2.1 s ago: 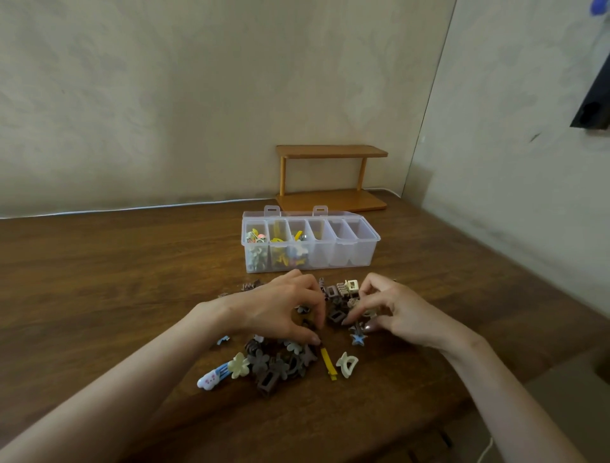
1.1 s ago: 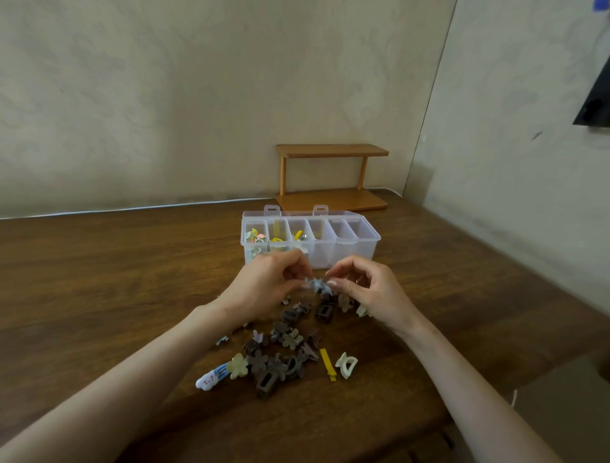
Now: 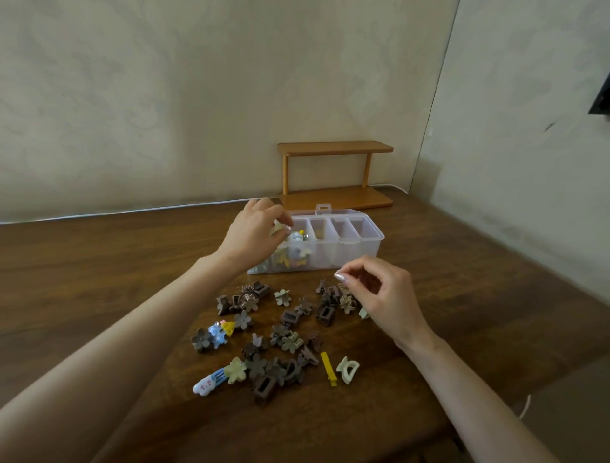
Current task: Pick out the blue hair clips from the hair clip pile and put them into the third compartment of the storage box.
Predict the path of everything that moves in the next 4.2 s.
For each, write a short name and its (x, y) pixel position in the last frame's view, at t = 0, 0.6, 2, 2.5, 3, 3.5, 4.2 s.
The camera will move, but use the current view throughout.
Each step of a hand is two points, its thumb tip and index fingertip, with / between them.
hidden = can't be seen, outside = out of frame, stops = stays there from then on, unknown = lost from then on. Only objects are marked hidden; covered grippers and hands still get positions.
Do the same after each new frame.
long yellow hair clip: (329, 369) (327, 365) (290, 262) (314, 231) (279, 229) hidden hidden
small yellow hair clip: (228, 327) (228, 327) (228, 327) (228, 327) (228, 327) (228, 327) (229, 309)
left hand: (289, 227)/(291, 221) (276, 288)/(280, 276) (230, 287)/(233, 285) (242, 290)/(250, 286) (238, 286)/(246, 283) (234, 335)/(238, 313) (230, 312)/(227, 307)
right hand: (339, 277)/(337, 275) (323, 375)/(320, 348) (301, 264)/(297, 261) (323, 228)/(320, 227) (283, 218)/(282, 219) (262, 270)/(260, 270) (276, 266)/(273, 267)

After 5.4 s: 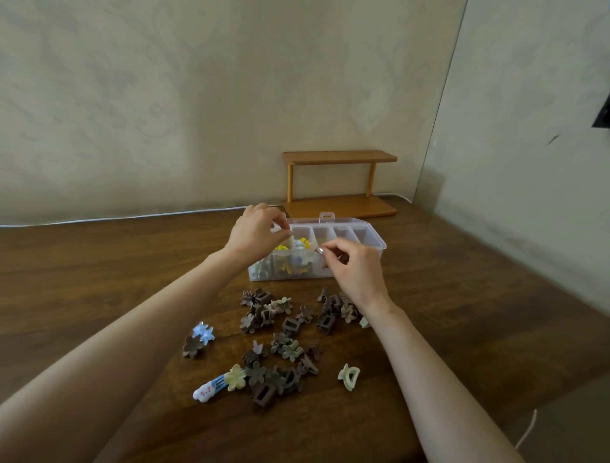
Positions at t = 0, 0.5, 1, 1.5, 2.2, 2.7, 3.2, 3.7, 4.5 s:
light blue flower claw clip: (203, 332) (203, 332) (204, 333) (286, 241) hidden hidden hidden hidden hidden
blue and white snap clip: (210, 389) (210, 389) (210, 389) (210, 389) (210, 389) (210, 389) (210, 389) (210, 389) (235, 262)
left hand: (291, 227)/(287, 225) (239, 309)/(224, 298) (223, 336)/(217, 315) (299, 246)/(293, 225) (286, 235)/(309, 243) (305, 240)/(308, 244) (287, 250)/(286, 238) (225, 398)/(219, 357) (233, 269)/(227, 263)
right hand: (322, 249)/(318, 247) (315, 253)/(311, 254) (312, 256)/(307, 257) (315, 254)/(312, 251) (322, 251)/(316, 251) (319, 253)/(315, 251) (318, 251)/(314, 248) (293, 266)/(289, 269) (303, 259)/(300, 261)

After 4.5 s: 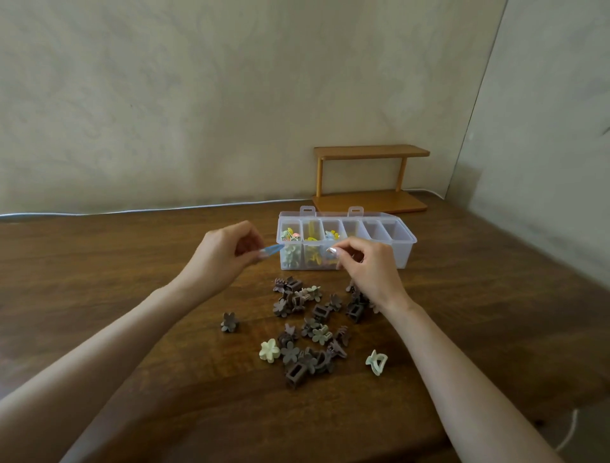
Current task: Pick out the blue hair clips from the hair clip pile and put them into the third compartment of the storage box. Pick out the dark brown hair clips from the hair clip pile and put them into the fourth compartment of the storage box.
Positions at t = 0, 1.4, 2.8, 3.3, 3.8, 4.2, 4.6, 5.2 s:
blue and white snap clip: (270, 250) (301, 239) (296, 238) (292, 239) (293, 238) (295, 239) stops
cream square claw clip: hidden hidden hidden (369, 273) (344, 226) hidden hidden hidden
left hand: (268, 256)/(263, 250) (300, 240)/(297, 235) (295, 245)/(289, 230) (287, 242)/(285, 238) (297, 236)/(293, 230) (326, 255)/(328, 246) (384, 288)/(386, 277) (397, 295)/(387, 287)
right hand: (334, 249)/(330, 251) (348, 243)/(344, 245) (366, 276)/(371, 275) (361, 265)/(362, 262) (351, 226)/(347, 214) (375, 226)/(368, 218) (394, 250)/(384, 245) (397, 250)/(388, 244)

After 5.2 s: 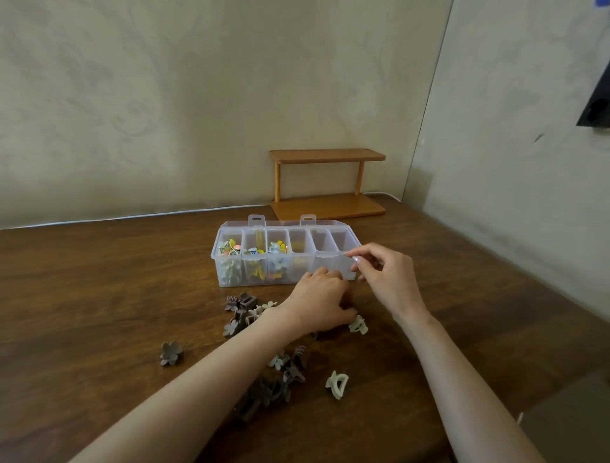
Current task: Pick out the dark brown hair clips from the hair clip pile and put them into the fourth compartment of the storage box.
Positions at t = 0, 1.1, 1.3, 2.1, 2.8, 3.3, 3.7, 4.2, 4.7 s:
small dark brown claw clip: hidden (348, 273) (313, 237) hidden hidden hidden hidden hidden hidden
dark brown rectangular claw clip: (314, 328) (314, 328) (314, 328) (314, 328) hidden hidden hidden (291, 276) (295, 267)
brown square claw clip: (318, 306) (318, 306) (318, 306) (318, 306) (323, 302) (317, 288) (314, 240) hidden hidden
left hand: (358, 306)/(347, 297) (346, 271)/(353, 262) (313, 238)/(311, 227) (301, 235)/(305, 231) (331, 324)/(309, 304) (314, 321)/(308, 293) (311, 306)/(308, 284) (297, 285)/(297, 262) (298, 274)/(298, 252)
right hand: (356, 258)/(347, 253) (359, 259)/(350, 253) (358, 259)/(348, 252) (318, 305)/(313, 297) (327, 304)/(314, 289) (320, 292)/(317, 284) (313, 238)/(314, 230) (311, 249)/(309, 242) (293, 270)/(302, 255)

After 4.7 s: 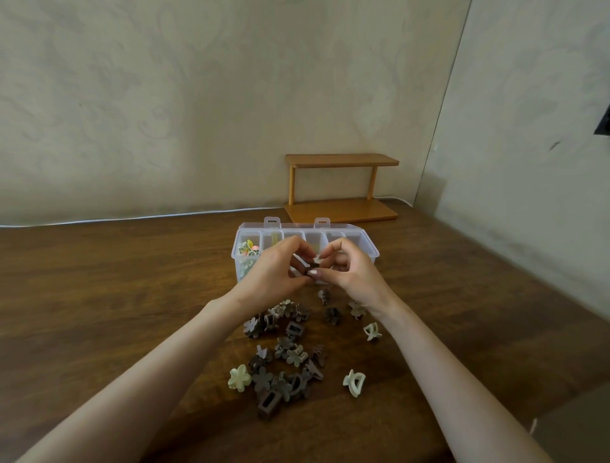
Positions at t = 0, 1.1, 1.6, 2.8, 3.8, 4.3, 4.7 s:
dark brown rectangular claw clip: (313, 268) (314, 249) hidden hidden hidden hidden hidden
dark brown rectangular claw clip: (295, 329) (295, 329) (295, 329) (331, 233) hidden hidden hidden
dark brown claw clip: hidden hidden hidden (271, 300) (272, 293) (300, 254) (315, 250)
left hand: (315, 275)/(315, 253) (278, 299)/(280, 290) (270, 292)/(285, 285) (257, 296)/(258, 296) (273, 292)/(280, 283) (302, 254)/(295, 245) (304, 230)/(295, 224)
right hand: (311, 271)/(319, 256) (342, 256)/(337, 253) (322, 280)/(315, 277) (328, 240)/(331, 226) (342, 243)/(334, 237) (349, 242)/(342, 236) (348, 241)/(340, 235)

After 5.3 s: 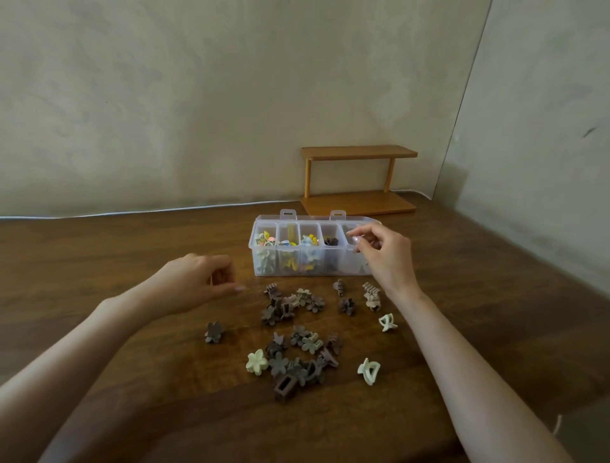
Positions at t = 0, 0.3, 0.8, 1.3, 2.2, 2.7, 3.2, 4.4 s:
gray-brown flower claw clip: (214, 332) (223, 326) (237, 316) (251, 312) hidden hidden hidden hidden
long brown rectangular claw clip: (285, 386) (285, 386) (285, 386) (285, 386) (285, 386) (286, 373) (282, 289) (330, 240)
left hand: (248, 292)/(232, 287) (238, 345)/(236, 318) (245, 325)/(246, 305) (247, 316)/(252, 305) (284, 407)/(295, 361) (291, 391)/(292, 364) (291, 305)/(287, 283) (271, 270)/(274, 267)
right hand: (357, 239)/(349, 234) (353, 242)/(345, 238) (287, 309)/(284, 295) (297, 299)/(295, 294) (300, 288)/(295, 285) (301, 286)/(297, 285) (293, 279)/(294, 288) (338, 230)/(342, 223)

